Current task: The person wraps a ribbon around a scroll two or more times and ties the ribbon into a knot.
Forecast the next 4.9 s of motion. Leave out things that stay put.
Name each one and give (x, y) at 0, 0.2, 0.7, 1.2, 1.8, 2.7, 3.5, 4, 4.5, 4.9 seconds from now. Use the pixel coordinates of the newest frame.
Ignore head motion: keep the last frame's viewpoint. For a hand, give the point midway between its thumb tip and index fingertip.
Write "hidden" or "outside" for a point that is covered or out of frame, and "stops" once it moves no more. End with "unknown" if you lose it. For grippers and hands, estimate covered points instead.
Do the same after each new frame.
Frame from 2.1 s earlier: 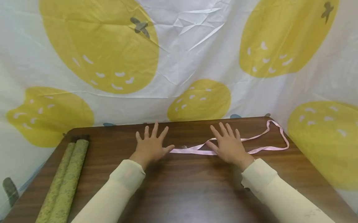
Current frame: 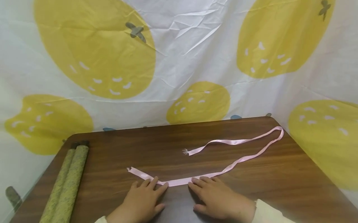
pink ribbon: (227, 170) (220, 171) (219, 171) (227, 164) (218, 172) (220, 171) (215, 172) (208, 175) stops
green patterned scroll: (66, 186) (66, 186) (66, 186) (66, 186) (66, 186) (66, 186) (66, 186) (66, 186) (74, 179) (75, 178)
left hand: (166, 190) (158, 191) (170, 187) (184, 188) (183, 190) (183, 188) (180, 186) (130, 151) (83, 160) (84, 165)
right hand: (187, 189) (189, 189) (188, 192) (190, 174) (200, 145) (240, 143) (212, 149) (203, 156) (201, 160) (202, 160)

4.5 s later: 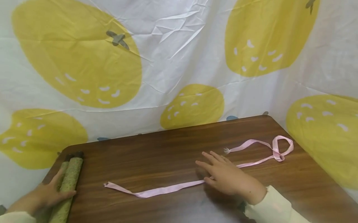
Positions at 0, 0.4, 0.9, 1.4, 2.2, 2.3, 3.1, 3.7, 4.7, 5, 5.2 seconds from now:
pink ribbon: (200, 182) (201, 181) (200, 182) (200, 182) (199, 182) (199, 182) (200, 182) (216, 175) (209, 179) stops
green patterned scroll: (63, 193) (64, 192) (62, 195) (68, 195) (140, 187) (146, 187) (165, 188) (163, 187) (164, 189) (168, 188) (171, 187)
left hand: (75, 173) (76, 178) (74, 179) (78, 172) (150, 158) (155, 159) (173, 171) (148, 184) (137, 197) (136, 198) (134, 198)
right hand: (196, 165) (196, 166) (196, 167) (196, 166) (196, 167) (196, 167) (195, 171) (170, 189) (139, 220) (148, 218) (153, 218)

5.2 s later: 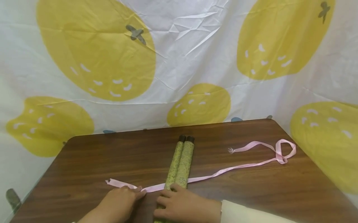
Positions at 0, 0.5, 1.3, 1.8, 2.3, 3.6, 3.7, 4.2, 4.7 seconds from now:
pink ribbon: (214, 175) (205, 176) (171, 184) (169, 185) (169, 184) (139, 186) (139, 186) (131, 188) (125, 187)
green patterned scroll: (177, 181) (186, 181) (191, 181) (194, 181) (196, 180) (195, 176) (195, 176) (194, 179) (194, 179)
left hand: (140, 190) (124, 194) (97, 192) (89, 189) (93, 183) (177, 177) stops
right hand: (160, 209) (170, 214) (176, 215) (181, 216) (185, 215) (184, 201) (186, 202) (188, 207) (187, 208)

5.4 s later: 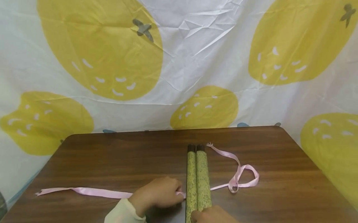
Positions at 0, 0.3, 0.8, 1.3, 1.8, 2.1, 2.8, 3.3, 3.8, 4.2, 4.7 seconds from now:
pink ribbon: (180, 194) (182, 195) (189, 191) (192, 183) (192, 180) (192, 170) (192, 166) (194, 169) (197, 172) (204, 171) (209, 173)
left hand: (178, 191) (178, 193) (184, 190) (190, 178) (191, 172) (190, 166) (193, 163) (194, 170) (194, 169) (201, 169) (204, 171)
right hand: (189, 221) (189, 222) (188, 222) outside outside outside outside outside (195, 214) (215, 181) (223, 187)

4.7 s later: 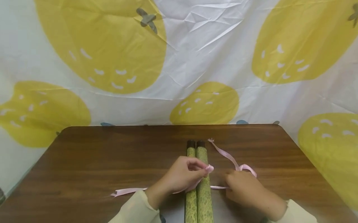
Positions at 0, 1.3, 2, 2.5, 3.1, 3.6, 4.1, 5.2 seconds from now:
pink ribbon: (209, 169) (217, 178) (217, 178) (215, 178) (213, 178) (212, 176) (212, 172) (215, 172)
left hand: (205, 167) (210, 174) (210, 179) stops
right hand: (223, 183) (207, 172) (208, 162) (209, 163) (209, 173) (208, 170) (207, 170) (219, 169)

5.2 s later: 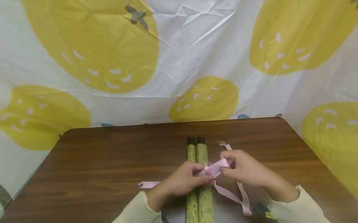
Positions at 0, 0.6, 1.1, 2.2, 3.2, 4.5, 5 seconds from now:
pink ribbon: (214, 169) (220, 168) (227, 169) (215, 178) (209, 176) (211, 177) (207, 178)
left hand: (208, 175) (207, 177) (208, 177) (208, 175) (205, 167) (205, 174) (205, 180)
right hand: (218, 166) (237, 152) (255, 153) (213, 174) (205, 173) stops

